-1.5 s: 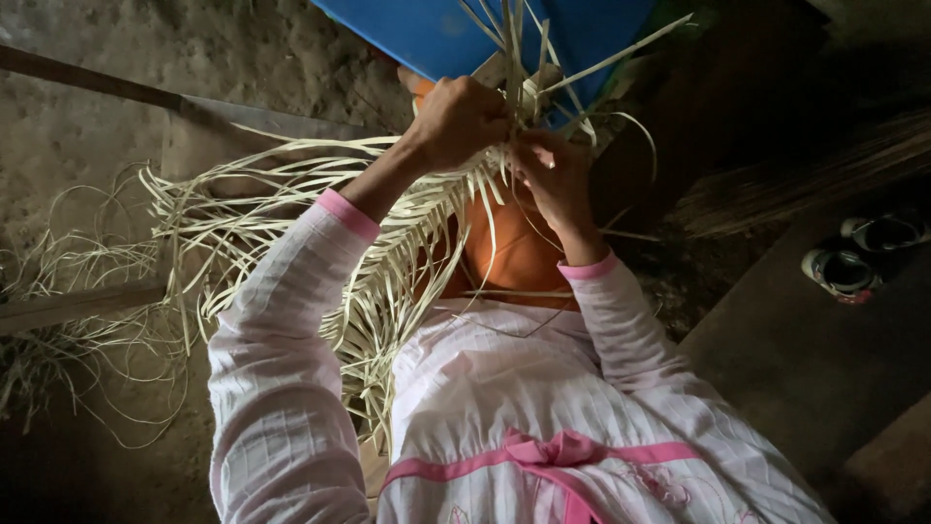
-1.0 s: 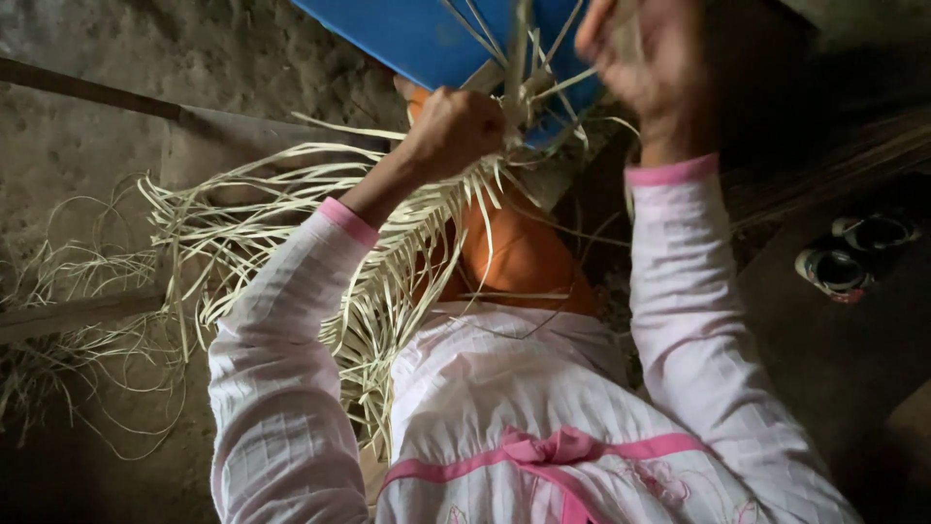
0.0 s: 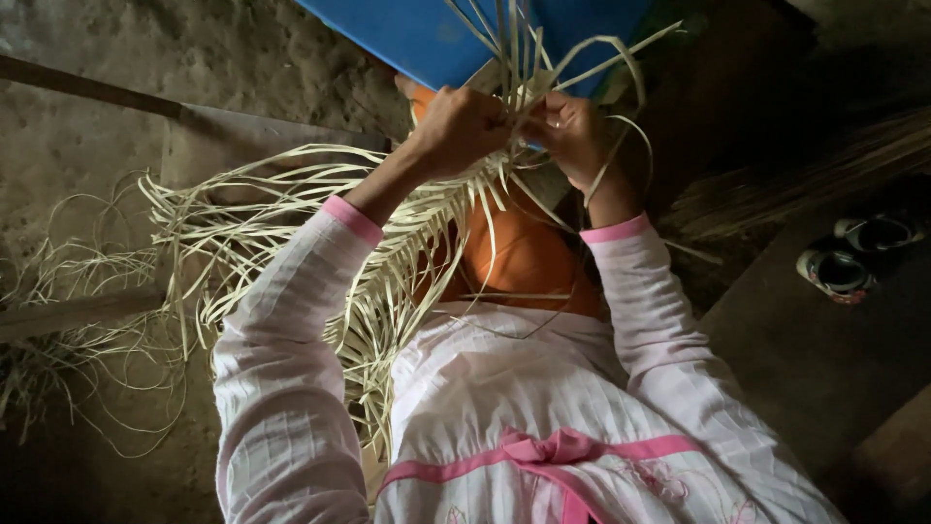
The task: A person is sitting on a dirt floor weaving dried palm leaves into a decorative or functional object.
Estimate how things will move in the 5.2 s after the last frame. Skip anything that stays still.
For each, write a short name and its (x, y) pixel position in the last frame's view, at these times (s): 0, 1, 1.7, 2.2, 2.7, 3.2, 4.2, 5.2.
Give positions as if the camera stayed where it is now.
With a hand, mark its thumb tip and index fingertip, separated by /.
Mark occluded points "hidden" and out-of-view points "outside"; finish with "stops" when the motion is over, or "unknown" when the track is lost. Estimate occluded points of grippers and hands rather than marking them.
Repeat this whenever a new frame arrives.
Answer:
left hand: (510, 127)/(511, 133) (485, 122)/(483, 133) (500, 123)/(494, 139) (498, 119)/(489, 139) (484, 119)/(483, 135) (500, 126)/(495, 138) (487, 109)/(479, 143) (497, 121)/(488, 130)
right hand: (514, 133)/(517, 120) (519, 123)/(530, 124) (517, 115)/(519, 118) (515, 109)/(518, 111) (517, 108)/(519, 105) (517, 108)/(519, 107) (509, 108)/(510, 101) (504, 147)/(507, 138)

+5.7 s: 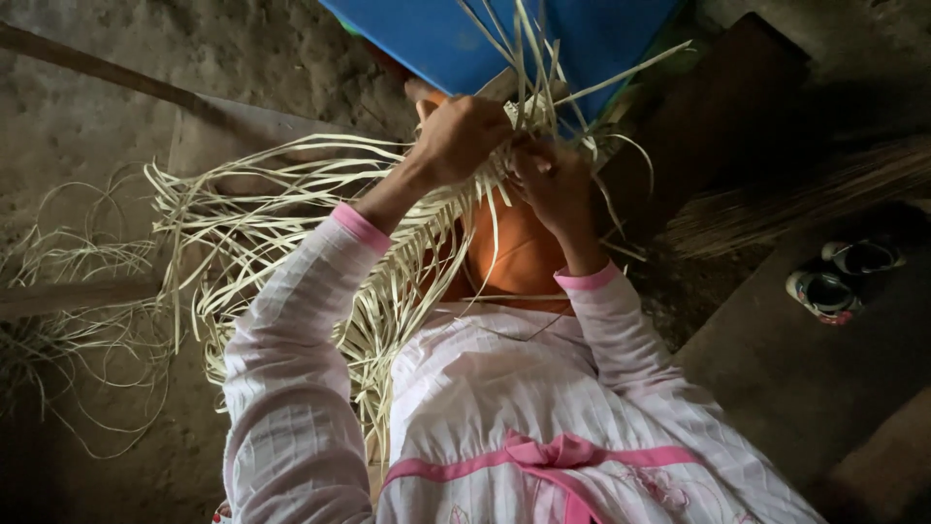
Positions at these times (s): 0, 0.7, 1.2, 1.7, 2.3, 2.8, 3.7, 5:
left hand: (511, 125)/(505, 140) (522, 131)/(509, 142) (513, 123)/(508, 145) (512, 132)/(508, 146) (509, 125)/(506, 142) (511, 124)/(514, 136) (522, 131)/(523, 140) (567, 45)/(563, 47)
right hand: (514, 156)/(511, 158) (525, 133)/(523, 133) (522, 129)/(524, 119) (524, 104)/(532, 99) (527, 111)/(533, 115) (523, 168)/(535, 181) (532, 159)/(533, 162) (839, 266)/(752, 221)

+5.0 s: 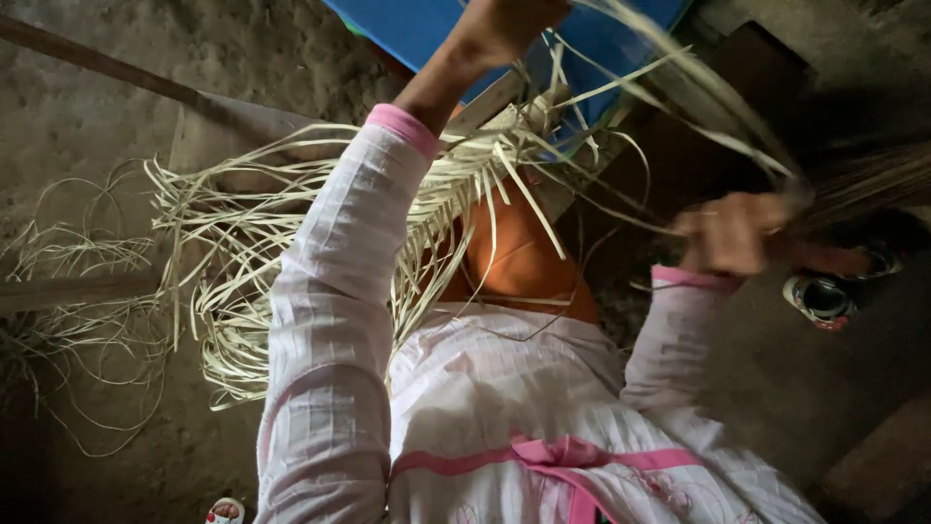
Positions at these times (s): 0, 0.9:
left hand: (576, 50)/(572, 51) (525, 74)/(496, 84)
right hand: (841, 272)/(757, 225) (643, 130)/(640, 127)

